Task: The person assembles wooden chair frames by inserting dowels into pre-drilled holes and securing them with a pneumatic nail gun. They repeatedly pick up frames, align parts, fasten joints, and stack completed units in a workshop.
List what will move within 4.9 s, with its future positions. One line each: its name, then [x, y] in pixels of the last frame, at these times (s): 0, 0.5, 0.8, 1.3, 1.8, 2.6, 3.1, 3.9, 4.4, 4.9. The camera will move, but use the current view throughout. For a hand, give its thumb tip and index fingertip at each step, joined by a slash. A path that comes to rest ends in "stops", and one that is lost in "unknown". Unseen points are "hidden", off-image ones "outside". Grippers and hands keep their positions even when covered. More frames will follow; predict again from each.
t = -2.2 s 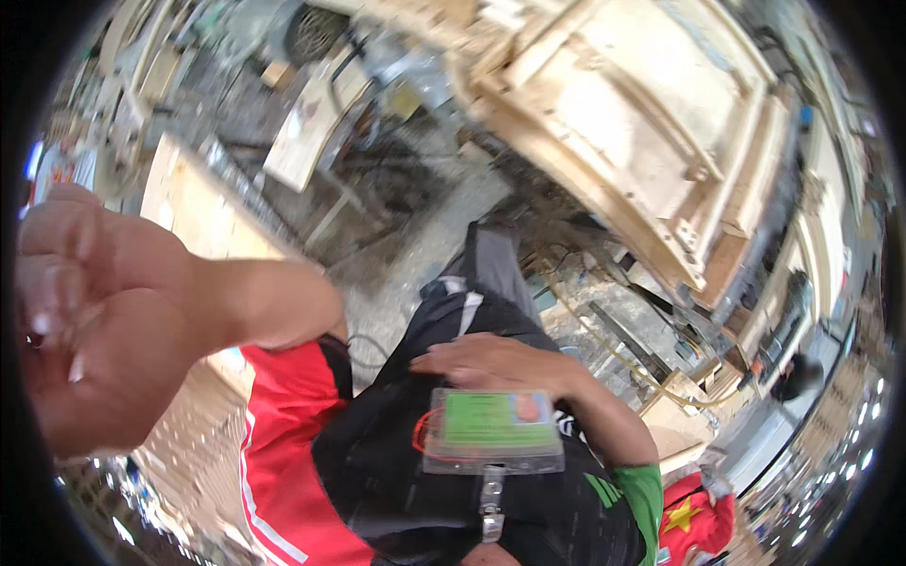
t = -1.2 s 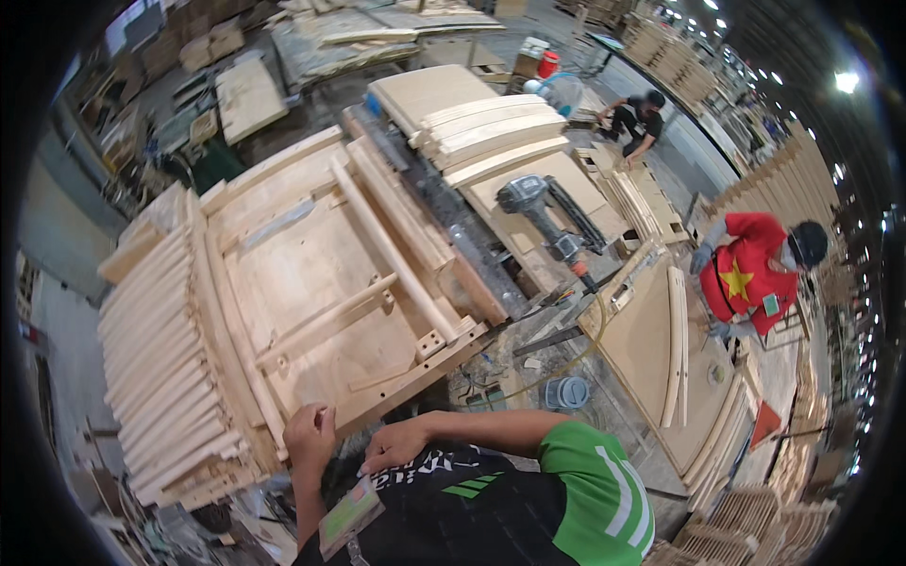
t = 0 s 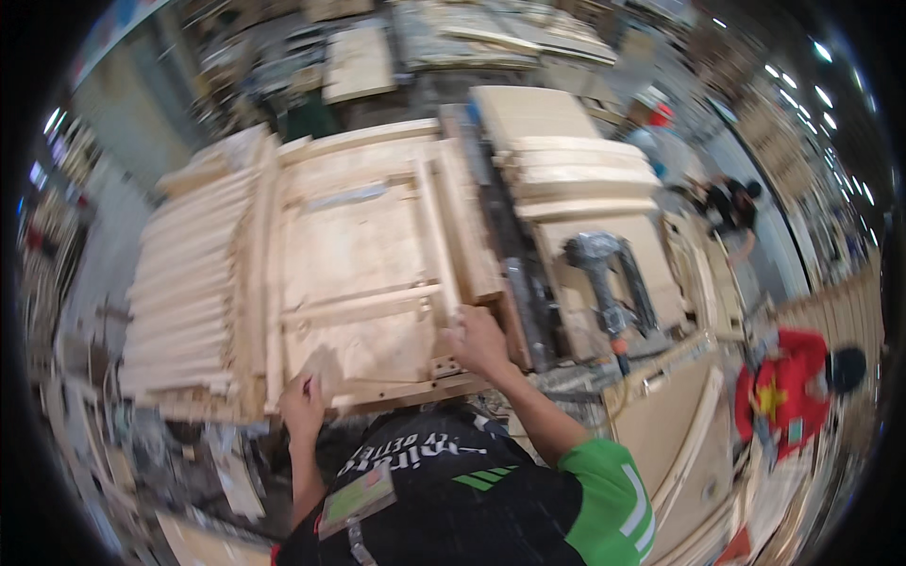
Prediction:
assembled wooden chair frame: [357, 286] [355, 288] [361, 272] [391, 240] [267, 99] hidden hidden hidden hidden hidden
left hand: [313, 379]/[311, 380] [314, 380]/[308, 377] [312, 369]/[288, 352] [317, 342]/[303, 325] [201, 376]/[197, 342] unknown
right hand: [443, 334]/[454, 313] [443, 325]/[451, 317] [465, 308]/[470, 294] [525, 293]/[530, 276] [527, 156]/[535, 117] unknown

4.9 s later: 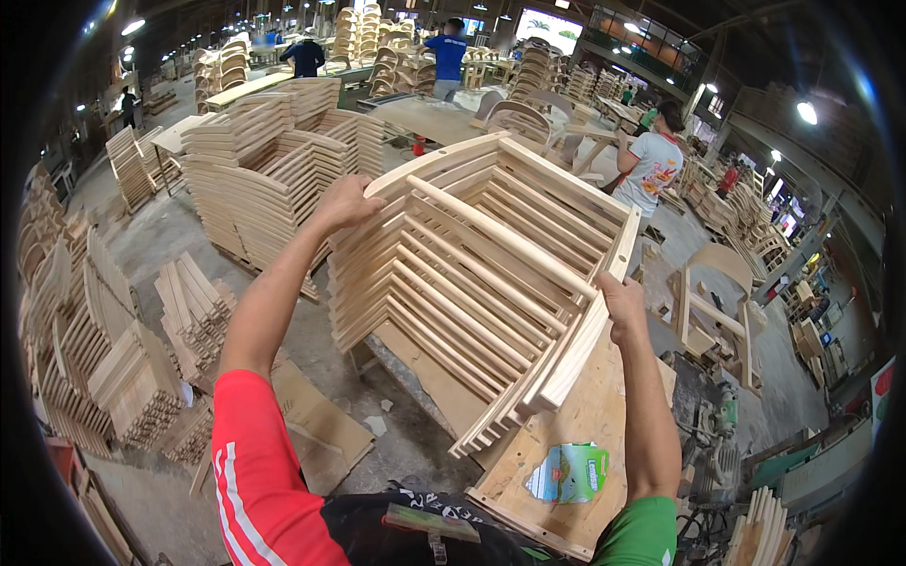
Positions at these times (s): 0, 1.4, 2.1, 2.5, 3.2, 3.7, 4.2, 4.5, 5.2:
left hand: [385, 204]/[378, 196] [375, 190]/[371, 170] outside unknown
right hand: [600, 279]/[600, 281] [607, 347]/[604, 332] outside outside outside outside unknown

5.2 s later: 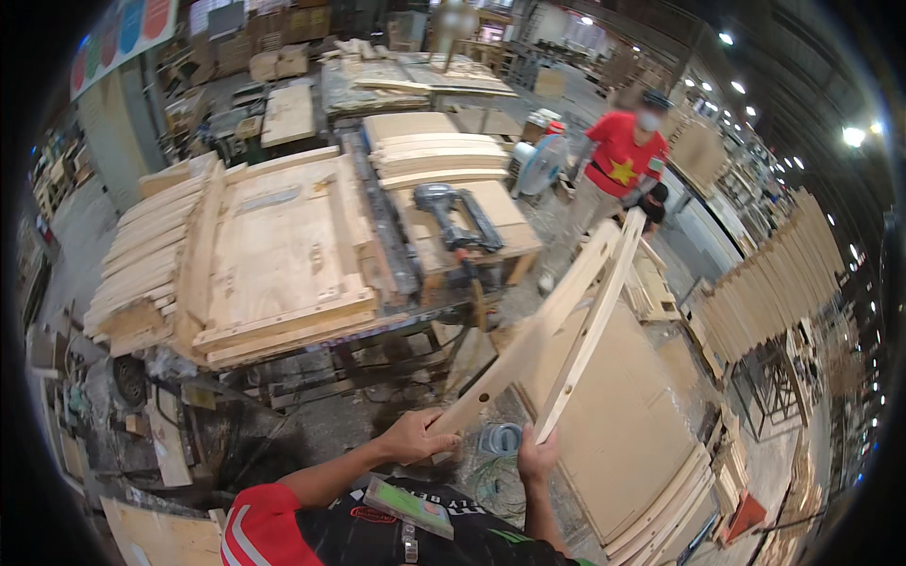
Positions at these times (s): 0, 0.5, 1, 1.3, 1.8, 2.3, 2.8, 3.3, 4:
curved wooden chair leg with holes: [531, 335] [265, 265] [231, 254] [228, 260] [227, 270] [232, 280] [230, 278] [224, 271] [224, 271]
curved wooden chair leg with holes: [595, 323] [379, 218] [373, 196] [369, 190] [354, 180] stops
round wooden dowel: hidden hidden hidden hidden hidden [163, 251] [163, 247] [186, 232] [272, 264]
left hand: [459, 443]/[451, 427] [262, 371]/[253, 371] [234, 310]/[224, 319] [230, 311]/[219, 318] [222, 325]/[210, 329] [221, 326]/[212, 328] [220, 324]/[211, 321] [235, 280]/[228, 282] [275, 263]/[284, 266]
right hand: [526, 427]/[535, 428] [395, 326]/[407, 322] [392, 260]/[407, 257] [394, 255]/[402, 235] [260, 276]/[259, 266] [224, 271]/[222, 259] [198, 233]/[201, 234] [225, 207]/[231, 220] [314, 262]/[308, 250]

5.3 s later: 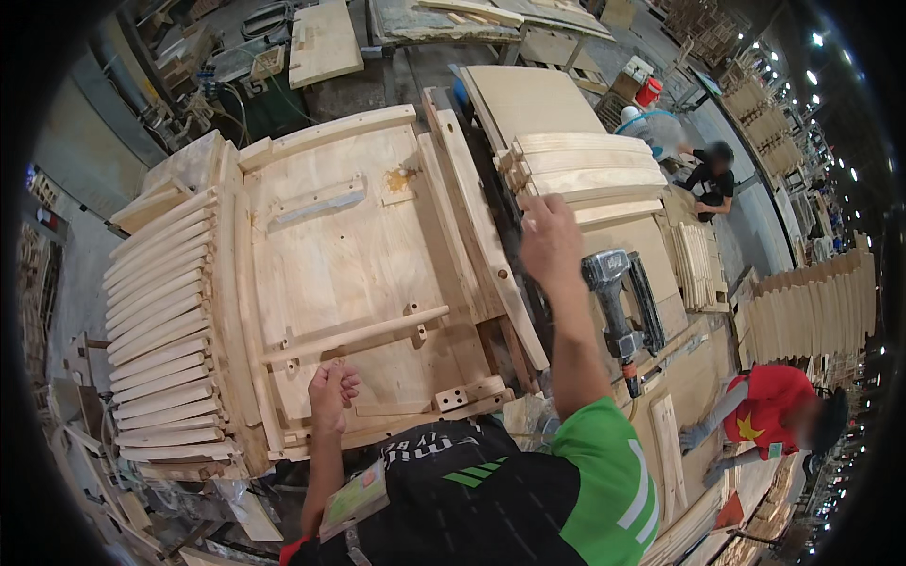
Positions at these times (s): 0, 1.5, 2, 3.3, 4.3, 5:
curved wooden chair leg with holes: [484, 233] [484, 233] [484, 233] [491, 239] [463, 235] [446, 241]
curved wooden backrest slat: [592, 212] [333, 197] [317, 177] [325, 179] stops
left hand: [337, 361]/[343, 364] [268, 289]/[261, 284] [269, 292]/[266, 289] [324, 282]/[324, 280] [392, 327]/[387, 321] [396, 330]/[391, 321]
right hand: [528, 224]/[524, 204] [343, 206]/[326, 180] [319, 190]/[304, 171] [509, 355]/[528, 332] [470, 341]/[487, 334] [467, 345]/[485, 338]

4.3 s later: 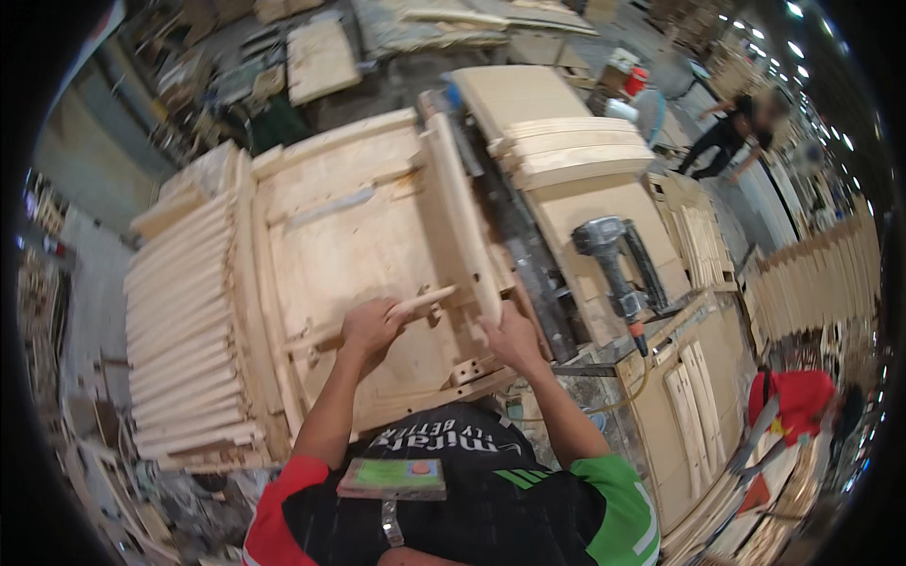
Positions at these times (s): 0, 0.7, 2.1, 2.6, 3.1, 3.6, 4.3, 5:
curved wooden chair leg with holes: [464, 219] [448, 228] [444, 234] [447, 234] [443, 230] [444, 230] [445, 233] [429, 244]
left hand: [405, 312]/[400, 309] [410, 314]/[404, 308] [413, 314]/[408, 310] [395, 187]/[382, 176] [391, 181]/[382, 165] [387, 181]/[382, 164] [388, 182]/[381, 165] [371, 199]/[346, 174]
right hand: [480, 318]/[496, 311] [478, 323]/[494, 315] [475, 328]/[488, 319] [479, 332]/[493, 322] [483, 338]/[495, 326] [483, 338]/[494, 320] [485, 339]/[495, 323] [420, 387]/[422, 375]

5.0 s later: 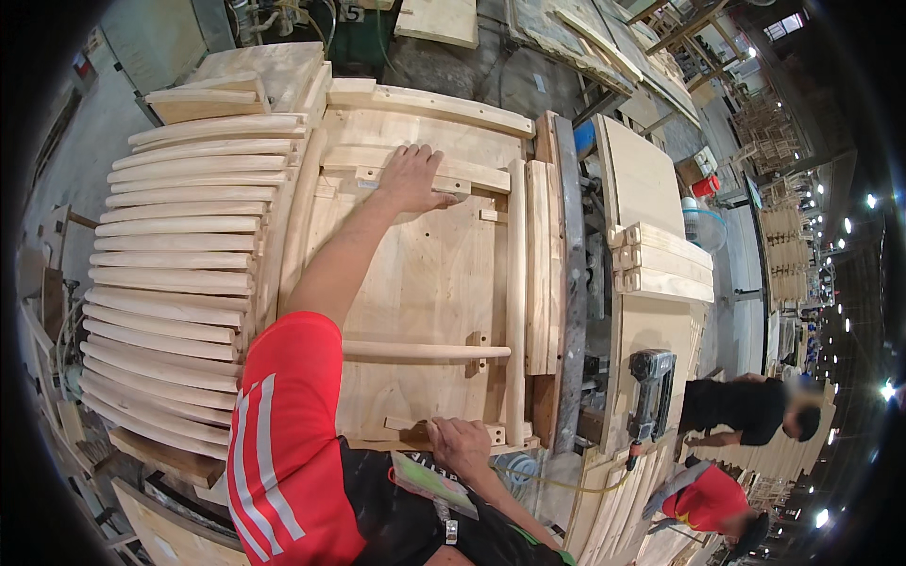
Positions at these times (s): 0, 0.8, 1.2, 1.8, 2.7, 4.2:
gray pneumatic nail gun: [651, 393] [651, 393] [651, 393] [650, 391] [492, 426] [476, 411]
left hand: [457, 202]/[439, 154] [450, 198]/[428, 147] [451, 197]/[430, 148] [458, 191]/[435, 147] [444, 399]/[460, 400] [431, 397]/[445, 403]
right hand: [432, 428]/[439, 417] [430, 420]/[438, 422] [428, 422]/[437, 421] [632, 399]/[663, 386] [475, 454]/[493, 412] [474, 450]/[483, 399]

